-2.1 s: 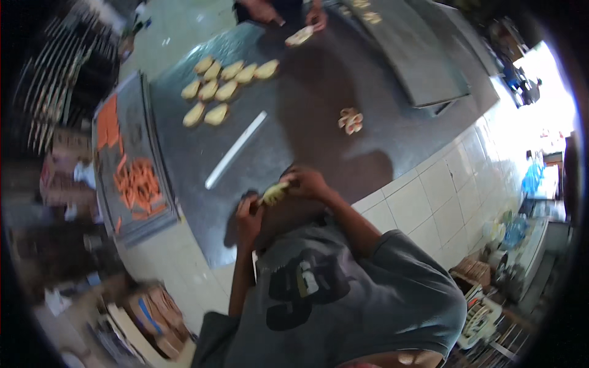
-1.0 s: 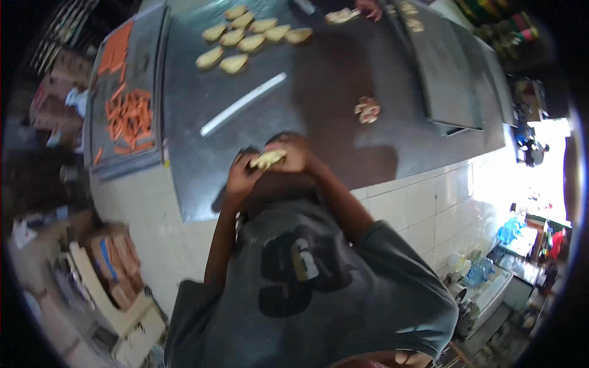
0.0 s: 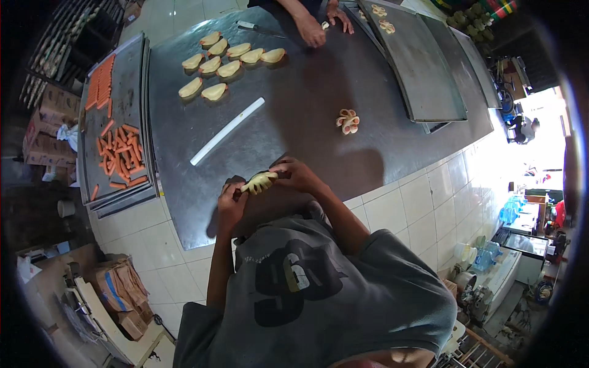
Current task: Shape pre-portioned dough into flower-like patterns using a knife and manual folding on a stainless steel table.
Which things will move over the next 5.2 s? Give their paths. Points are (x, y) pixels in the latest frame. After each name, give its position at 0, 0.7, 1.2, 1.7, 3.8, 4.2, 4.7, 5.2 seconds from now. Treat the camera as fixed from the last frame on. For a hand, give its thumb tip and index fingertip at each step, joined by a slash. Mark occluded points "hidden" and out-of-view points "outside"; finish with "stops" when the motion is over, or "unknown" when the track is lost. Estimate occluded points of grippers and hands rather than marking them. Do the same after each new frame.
left hand: (246, 192)/(242, 184) (244, 177)/(243, 170) (246, 178)/(244, 170) (247, 177)/(245, 173) (262, 192)/(252, 185) (254, 188)/(250, 184) (250, 185)/(245, 182) (250, 180)/(246, 179)
right hand: (277, 182)/(270, 170) (277, 177)/(272, 168) (278, 178)/(271, 169) (277, 178)/(273, 168) (270, 180)/(260, 180) (249, 178)/(246, 173) (252, 176)/(248, 172) (251, 173)/(244, 168)

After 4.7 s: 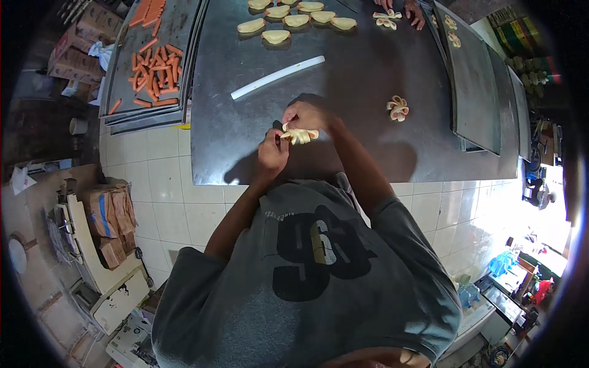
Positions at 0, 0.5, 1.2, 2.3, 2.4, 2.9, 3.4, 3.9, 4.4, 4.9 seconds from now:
left hand: (283, 137)/(279, 134) (285, 132)/(281, 130) (279, 130)/(277, 125) (286, 135)/(286, 124) (286, 134)/(287, 123) (289, 137)/(290, 126) (289, 136)/(291, 124) (290, 136)/(290, 124) (286, 136)/(287, 125) (286, 136)/(284, 125)
right hand: (290, 129)/(286, 124) (289, 125)/(282, 119) (288, 127)/(287, 121) (287, 142)/(289, 146) (292, 144)/(294, 148) (302, 138)/(301, 140) (311, 145)/(308, 148) (298, 144)/(295, 148) (294, 146)/(294, 150) (293, 144)/(292, 152)

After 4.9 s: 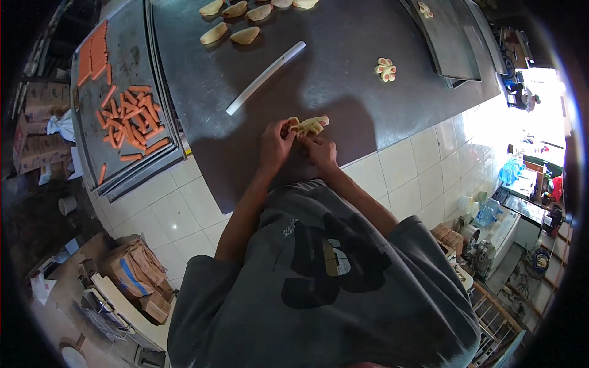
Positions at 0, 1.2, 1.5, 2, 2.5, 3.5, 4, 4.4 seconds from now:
left hand: (294, 132)/(288, 122) (298, 136)/(285, 122) (299, 134)/(279, 119) (300, 136)/(290, 121) (300, 133)/(292, 118) (300, 119)/(296, 114) (313, 130)/(296, 112) (312, 135)/(297, 112)
right hand: (302, 137)/(302, 144) (322, 122)/(320, 113) (320, 119)/(319, 112) (305, 109)/(300, 104) (302, 113)/(295, 107) (317, 132)/(312, 118) (319, 126)/(314, 118) (318, 126)/(312, 116)

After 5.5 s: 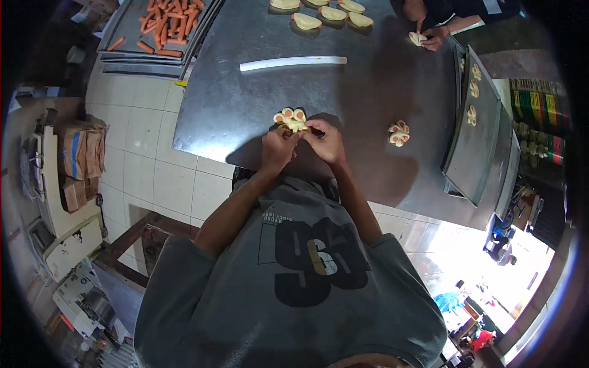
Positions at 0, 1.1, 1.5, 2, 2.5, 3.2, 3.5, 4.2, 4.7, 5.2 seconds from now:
left hand: (300, 134)/(295, 141) (291, 134)/(281, 135) (291, 137)/(283, 143) (294, 140)/(285, 139) (281, 111)/(282, 103) (304, 117)/(305, 109) (304, 117)/(303, 112) (301, 113)/(303, 108) (277, 111)/(285, 104) (287, 115)/(289, 110)
right hand: (305, 131)/(306, 124) (306, 131)/(306, 129) (296, 118)/(294, 110) (302, 115)/(303, 110) (302, 111)/(301, 108) (309, 115)/(308, 107) (297, 139)/(308, 131) (298, 137)/(303, 135) (311, 116)/(313, 107) (307, 121)/(306, 118)

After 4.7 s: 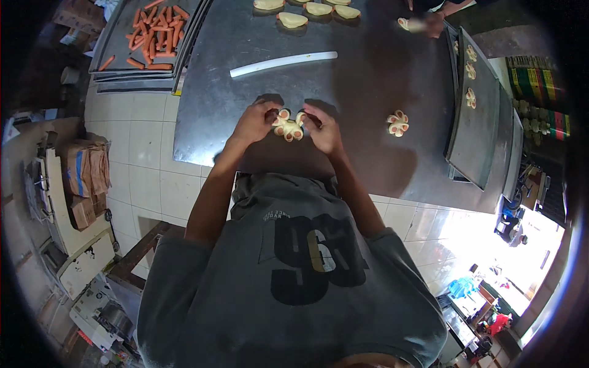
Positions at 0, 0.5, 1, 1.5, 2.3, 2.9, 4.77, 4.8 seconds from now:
left hand: (272, 113)/(279, 105) (282, 116)/(284, 110) (287, 114)/(291, 108) (274, 117)/(279, 111) (269, 120)/(269, 114) stops
right hand: (306, 114)/(308, 105) (303, 120)/(302, 117) (301, 119)/(302, 117) (305, 115)/(303, 113) (295, 120)/(296, 113) (292, 122)/(294, 115) (297, 119)/(299, 112) (297, 119)/(299, 111)

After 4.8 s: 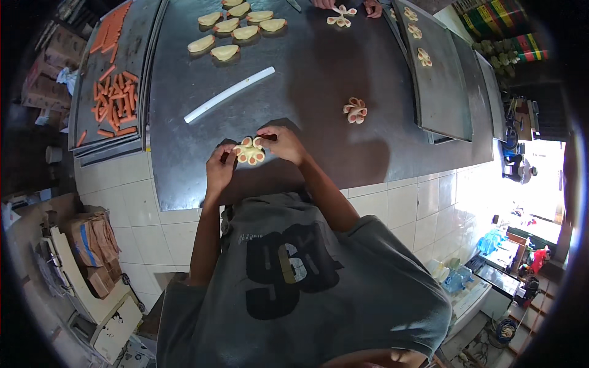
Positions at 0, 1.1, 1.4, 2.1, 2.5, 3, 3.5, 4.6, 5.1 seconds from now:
left hand: (234, 151)/(234, 148) (233, 150)/(232, 148) (233, 151)/(233, 149) (232, 151)/(232, 149) (231, 152)/(231, 147) (235, 149)/(232, 144) (245, 146)/(247, 140) (237, 147)/(236, 139) (248, 144)/(248, 138)

